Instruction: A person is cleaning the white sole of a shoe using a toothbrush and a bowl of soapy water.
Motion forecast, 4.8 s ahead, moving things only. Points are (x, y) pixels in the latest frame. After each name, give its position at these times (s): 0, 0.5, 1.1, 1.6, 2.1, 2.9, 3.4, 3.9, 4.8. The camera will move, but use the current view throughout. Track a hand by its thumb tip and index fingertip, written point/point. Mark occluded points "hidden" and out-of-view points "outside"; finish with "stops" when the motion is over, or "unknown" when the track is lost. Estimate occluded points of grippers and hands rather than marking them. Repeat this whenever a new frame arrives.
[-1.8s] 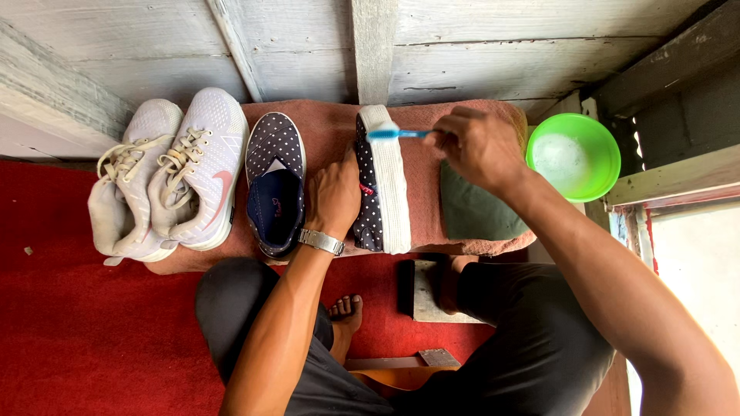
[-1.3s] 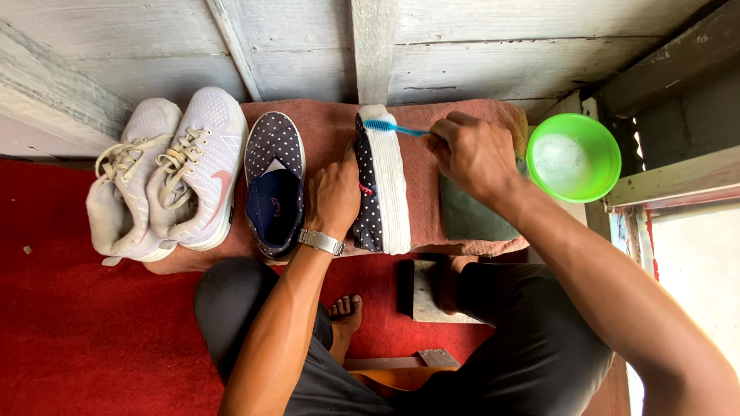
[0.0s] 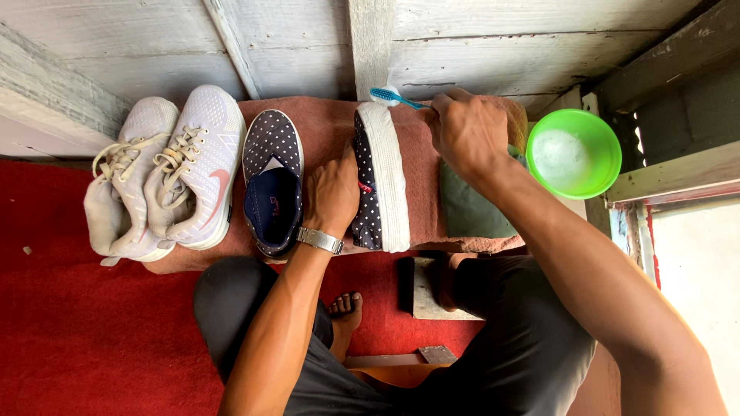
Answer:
blue toothbrush: (412, 104) (399, 128) (438, 104) (419, 128) (416, 120) (418, 109) (415, 123) (416, 139) (421, 171)
right hand: (424, 113)/(438, 115) (422, 140)/(427, 153) (457, 118)/(456, 140) (438, 141)/(438, 160) (440, 135)/(442, 143) (446, 125)/(451, 133) (446, 129)/(446, 138) (437, 138)/(441, 142) (434, 170)/(431, 167)

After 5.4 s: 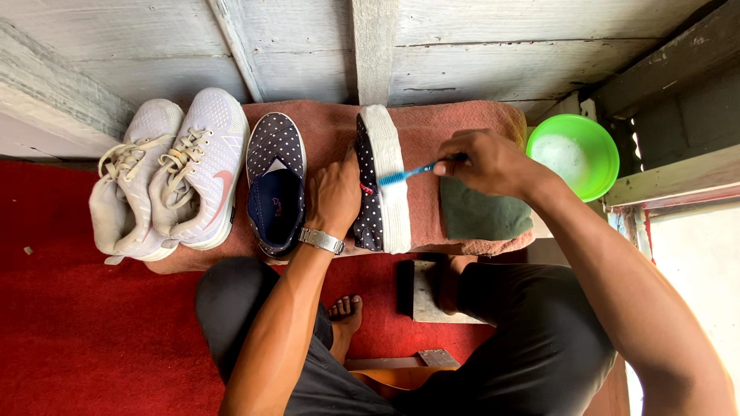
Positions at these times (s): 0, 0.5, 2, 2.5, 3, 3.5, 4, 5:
blue toothbrush: (420, 170) (422, 155) (427, 157) (423, 168) (426, 188) (425, 164) (424, 161) (428, 187)
right hand: (440, 169)/(437, 166) (445, 157)/(446, 155) (450, 160)/(448, 158) (442, 171)/(439, 166) (440, 185)/(434, 184) (448, 167)/(446, 163) (447, 166)/(445, 163) (447, 188)/(442, 186)

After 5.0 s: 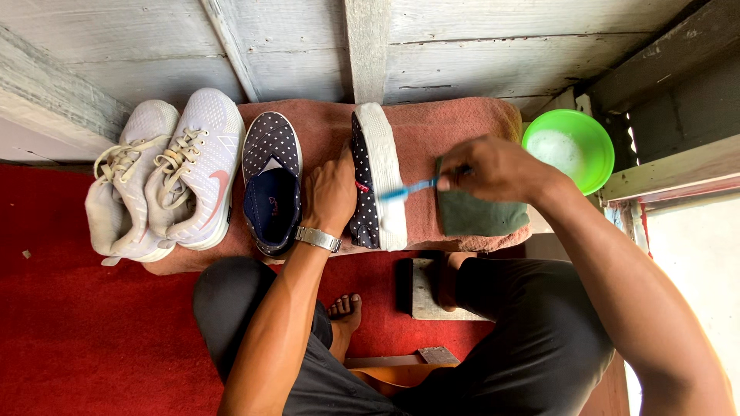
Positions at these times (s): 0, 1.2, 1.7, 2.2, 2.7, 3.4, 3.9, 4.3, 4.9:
blue toothbrush: (423, 184) (424, 177) (421, 200) (418, 159) (416, 181) (414, 163) (420, 145) (429, 109) (421, 150)
right hand: (442, 184)/(437, 182) (445, 178)/(438, 173) (434, 197)/(429, 199) (438, 164)/(439, 161) (432, 178)/(425, 176) (431, 160)/(430, 160) (444, 157)/(446, 162) (448, 128)/(441, 143) (433, 159)/(425, 173)

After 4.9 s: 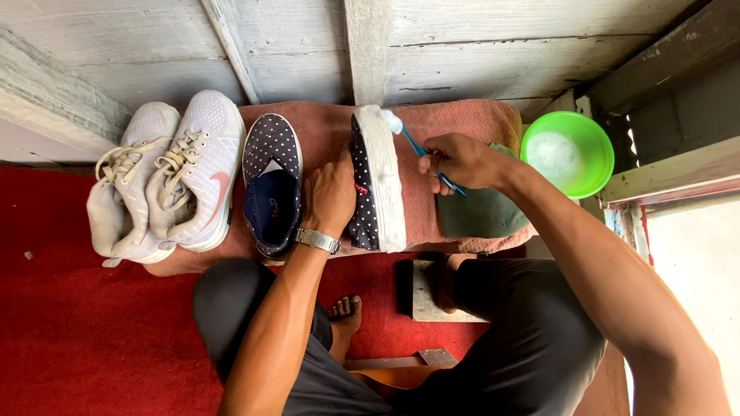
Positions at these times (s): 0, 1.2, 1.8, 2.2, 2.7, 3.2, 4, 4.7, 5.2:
blue toothbrush: (420, 151) (434, 221) (423, 189) (424, 212) (424, 202) (426, 227) (427, 246) (425, 232) (428, 248)
right hand: (432, 160)/(423, 174) (454, 223)/(446, 221) (442, 185)/(438, 189) (438, 209)/(430, 215) (452, 196)/(434, 200) (443, 222)/(430, 231) (444, 248)/(438, 251) (447, 229)/(435, 239) (451, 243)/(449, 251)

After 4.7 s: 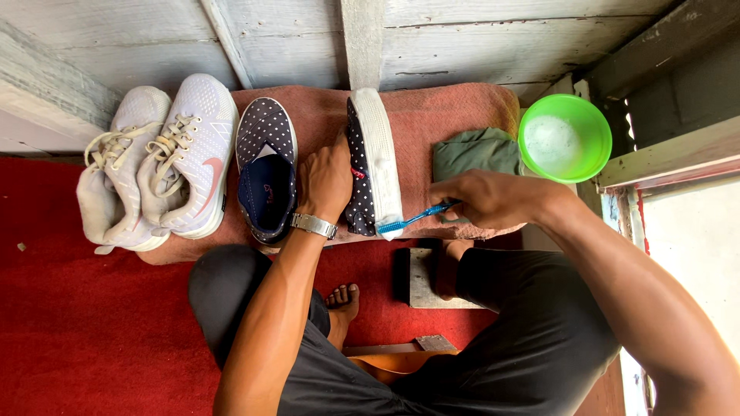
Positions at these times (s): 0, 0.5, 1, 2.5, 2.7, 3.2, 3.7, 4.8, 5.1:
blue toothbrush: (421, 215) (424, 232) (424, 206) (410, 146) (406, 136) (411, 137) (416, 155) (417, 139) (416, 153)
right hand: (443, 212)/(431, 222) (447, 226)/(445, 235) (455, 194)/(446, 212) (430, 142)/(429, 143) (425, 131)/(428, 131) (433, 129)/(433, 138) (438, 149)/(431, 151) (441, 132)/(435, 137) (438, 147)/(431, 150)

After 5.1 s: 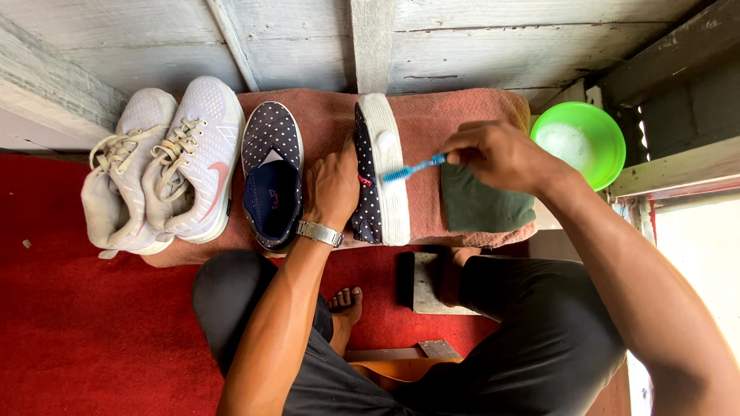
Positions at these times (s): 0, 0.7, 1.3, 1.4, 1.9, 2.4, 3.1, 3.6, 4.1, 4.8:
blue toothbrush: (425, 163) (415, 120) (415, 77) (407, 89) (402, 106) (414, 91) (421, 93) (398, 92) (408, 95) (403, 109)
right hand: (448, 157)/(441, 160) (442, 114)/(437, 120) (443, 88)/(438, 89) (439, 96)/(433, 97) (429, 105)/(424, 104) (438, 99)/(438, 107) (448, 102)/(445, 108) (419, 94)/(419, 94) (432, 98)/(431, 99) (429, 111)/(427, 111)

